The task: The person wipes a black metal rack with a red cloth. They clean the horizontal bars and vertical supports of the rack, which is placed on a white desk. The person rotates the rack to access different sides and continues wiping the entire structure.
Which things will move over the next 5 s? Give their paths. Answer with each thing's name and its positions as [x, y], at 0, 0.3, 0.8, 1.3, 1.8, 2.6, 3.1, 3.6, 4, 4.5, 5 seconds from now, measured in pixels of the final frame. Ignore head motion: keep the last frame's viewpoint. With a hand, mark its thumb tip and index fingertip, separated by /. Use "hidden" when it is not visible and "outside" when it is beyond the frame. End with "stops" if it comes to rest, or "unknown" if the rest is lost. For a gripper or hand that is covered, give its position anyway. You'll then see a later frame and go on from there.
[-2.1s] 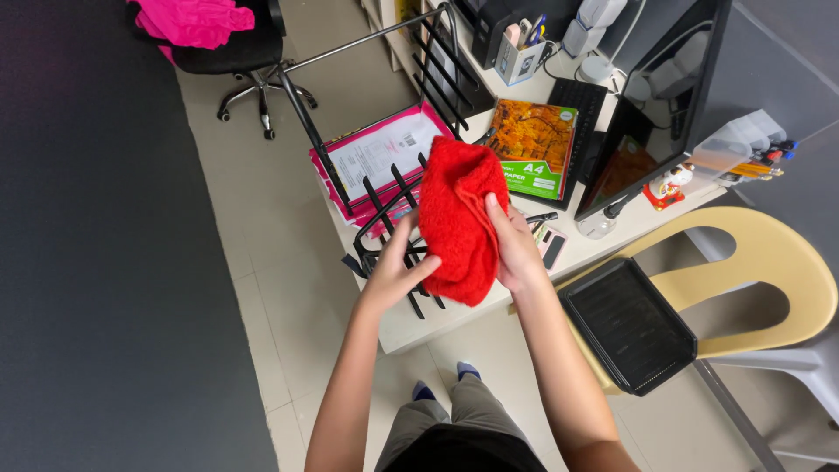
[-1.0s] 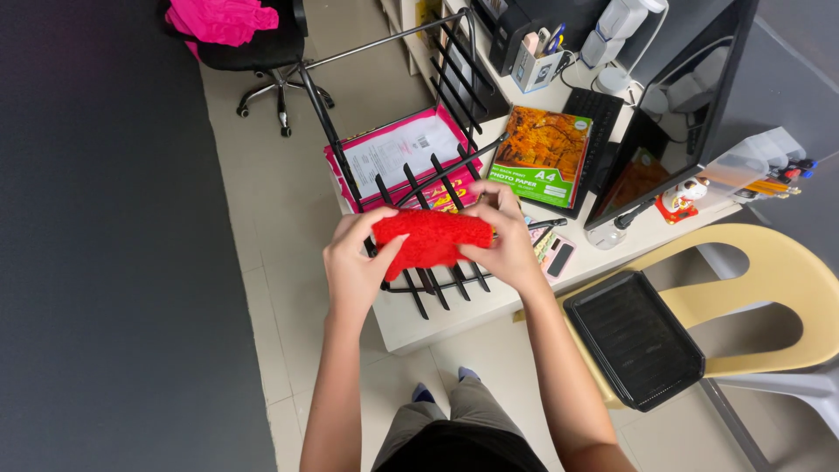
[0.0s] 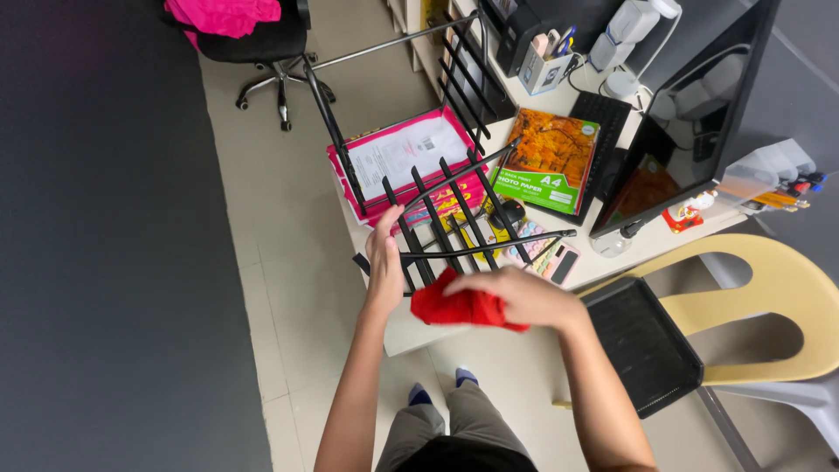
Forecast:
red cloth: [464, 303] [428, 173] [462, 245] [574, 226] [527, 275] [540, 291] [513, 265] [511, 242] [498, 233] [526, 192] [382, 269]
black metal rack: [448, 233] [449, 236] [447, 227] [453, 223] [436, 237] [459, 286] [453, 287] [452, 289] [445, 286] [427, 261] [431, 263]
left hand: [389, 237]/[397, 209] [427, 267]/[387, 206] [424, 241]/[387, 206] [386, 250]/[365, 215] [377, 285]/[363, 271] [363, 299]/[369, 294] [352, 301]/[349, 290] [349, 298]/[361, 300] [341, 298]/[348, 295] [325, 286]/[350, 276] [325, 278]/[343, 266]
right hand: [482, 310]/[448, 289] [449, 206]/[423, 156] [489, 273]/[447, 257] [593, 229]/[575, 203] [530, 276]/[528, 253] [541, 268]/[532, 264] [528, 238]/[511, 240] [531, 219]/[514, 214] [514, 209]/[499, 207] [530, 184]/[527, 172] [369, 284]/[360, 268]

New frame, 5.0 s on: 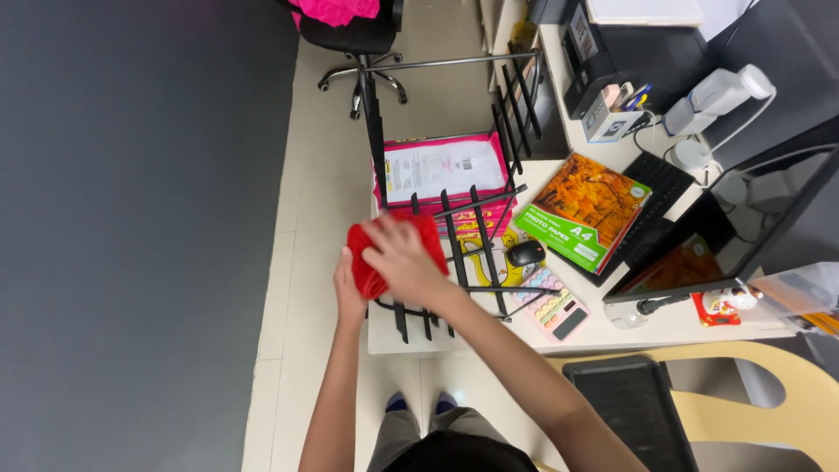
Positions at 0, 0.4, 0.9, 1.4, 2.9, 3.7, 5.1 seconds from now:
red cloth: [393, 253] [452, 280] [445, 238] [510, 284] [481, 191] [454, 244] [506, 197]
left hand: [342, 251]/[362, 244] [347, 240]/[365, 253] [363, 234]/[382, 224] [369, 236]/[378, 230] [378, 257]/[377, 252] [466, 268]/[439, 219] [368, 235]/[383, 235]
right hand: [378, 264]/[373, 246] [476, 306]/[466, 300] [469, 259]/[437, 217] [518, 332]/[496, 285] [503, 190]/[508, 179] [470, 219]/[469, 204] [534, 211]/[517, 189]

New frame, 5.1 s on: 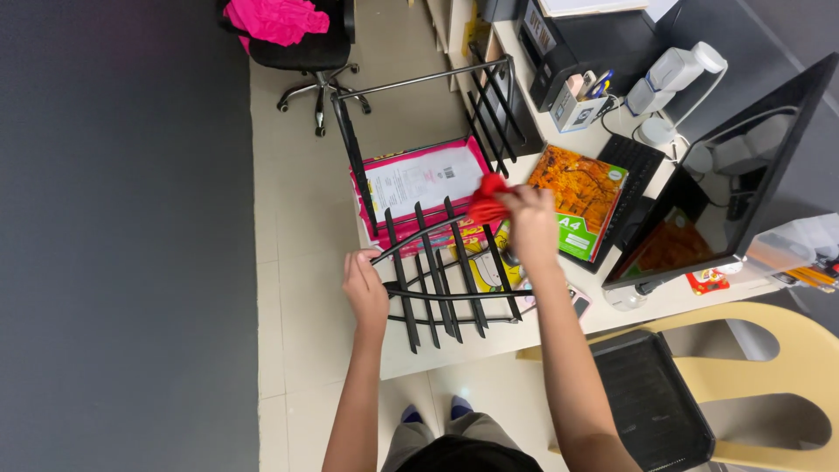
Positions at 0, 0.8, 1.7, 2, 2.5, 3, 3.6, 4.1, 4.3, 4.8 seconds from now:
red cloth: [490, 201] [465, 230] [454, 233] [389, 270] [472, 244] [408, 287] [456, 266] [414, 289] [447, 292] [428, 285]
left hand: [360, 256]/[375, 254] [341, 255]/[362, 250] [342, 253]/[362, 253] [343, 253]/[360, 250] [342, 252]/[364, 252] [343, 255]/[366, 254] [363, 254]/[370, 251] [372, 260]/[381, 240] stops
right hand: [519, 211]/[500, 192] [483, 229]/[462, 219] [477, 236]/[457, 222] [415, 270]/[392, 260] [502, 251]/[475, 231] [434, 290]/[406, 273] [484, 280]/[456, 252] [442, 296]/[408, 285] [476, 290]/[442, 288] [420, 281]/[406, 270]

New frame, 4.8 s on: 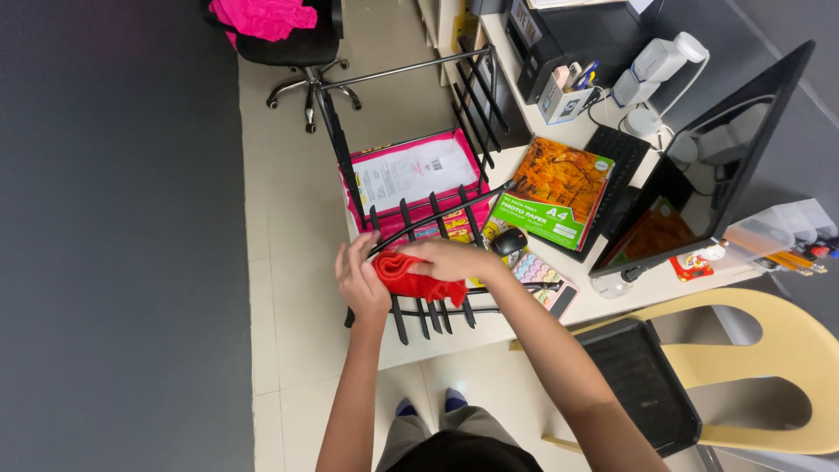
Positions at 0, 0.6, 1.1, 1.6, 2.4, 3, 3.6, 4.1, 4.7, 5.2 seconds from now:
red cloth: [417, 277] [518, 268] [413, 280] [430, 272] [449, 202] [478, 312] [452, 296] [404, 325] [386, 238] [384, 236]
left hand: [365, 257]/[369, 233] [368, 251]/[373, 237] [361, 250]/[371, 238] [364, 250]/[372, 240] [367, 248]/[375, 240] [367, 246]/[373, 241] [373, 244]/[379, 240] [373, 235]/[377, 234] [368, 253]/[367, 248] [376, 258]/[369, 254]
right hand: [409, 273]/[396, 263] [525, 265]/[505, 247] [438, 270]/[411, 265] [450, 268]/[425, 260] [472, 213]/[455, 192] [510, 317]/[483, 303] [477, 303]/[454, 285] [436, 328]/[411, 310] [413, 230]/[388, 220] [409, 232]/[387, 224]

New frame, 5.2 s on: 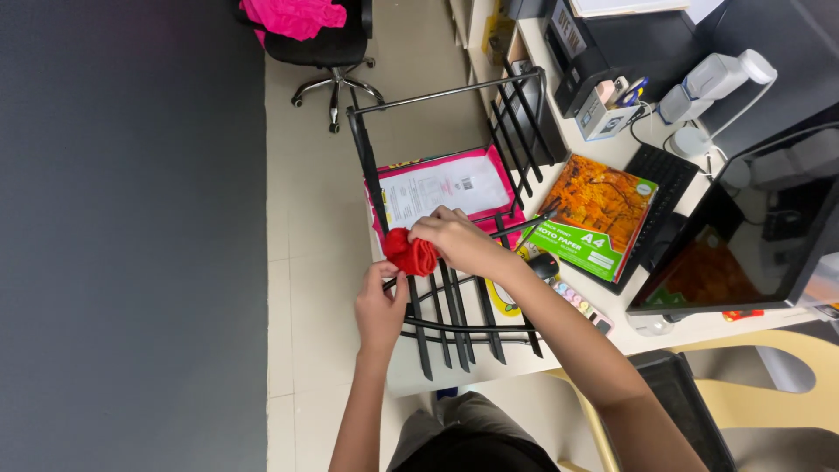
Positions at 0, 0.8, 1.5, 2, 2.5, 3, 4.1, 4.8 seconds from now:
red cloth: [410, 252] [426, 235] [423, 256] [582, 241] [596, 263] [487, 227] [429, 242] [538, 236]
black metal rack: [459, 299] [458, 291] [452, 290] [478, 292] [452, 300] [493, 304] [488, 294] [487, 291]
left hand: [400, 273]/[393, 268] [399, 268]/[395, 262] [392, 268]/[389, 260] [480, 247]/[476, 228] [521, 211]/[520, 201] [446, 228]/[446, 225] [413, 246]/[411, 235] [414, 237]/[419, 234]
right hand: [437, 248]/[415, 239] [458, 234]/[432, 220] [449, 258]/[426, 245] [594, 252]/[600, 227] [611, 257]/[612, 241] [489, 233]/[495, 193] [423, 260]/[431, 234] [546, 255]/[549, 225]

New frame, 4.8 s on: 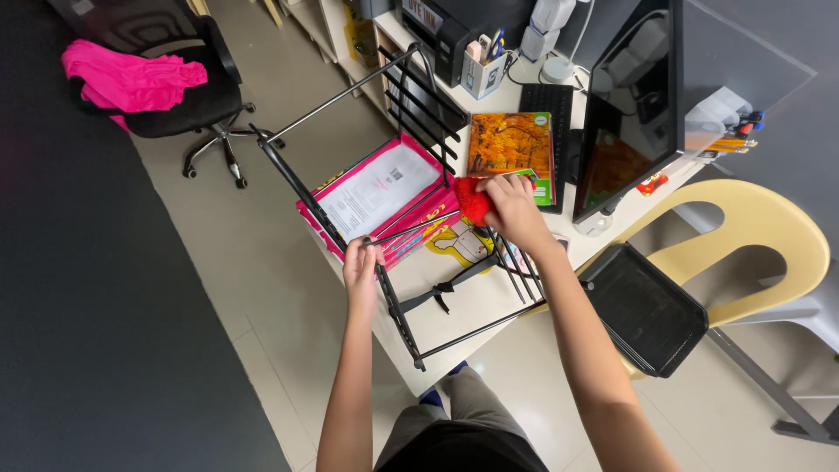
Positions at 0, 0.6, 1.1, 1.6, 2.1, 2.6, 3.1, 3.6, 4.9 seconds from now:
red cloth: [477, 201] [428, 323] [419, 329] [444, 302] [524, 262] [518, 248] [550, 245] [502, 266] [490, 340]
black metal rack: [455, 266] [451, 261] [454, 271] [455, 257] [455, 258] [452, 254] [463, 261] [443, 279] [457, 274]
left hand: [372, 246]/[374, 242] [353, 240]/[362, 235] [358, 246]/[356, 233] [393, 311]/[392, 300] [389, 304]/[400, 306] [401, 341]/[385, 319] [387, 333]/[381, 321] [420, 306]/[415, 298] [420, 364]/[423, 361]
right hand: [490, 214]/[482, 188] [448, 346]/[421, 318] [415, 367]/[401, 330] [434, 336]/[437, 308] [522, 278]/[535, 259] [511, 249]/[524, 230] [555, 235]/[562, 217] [525, 255]/[524, 248] [502, 312]/[484, 314]

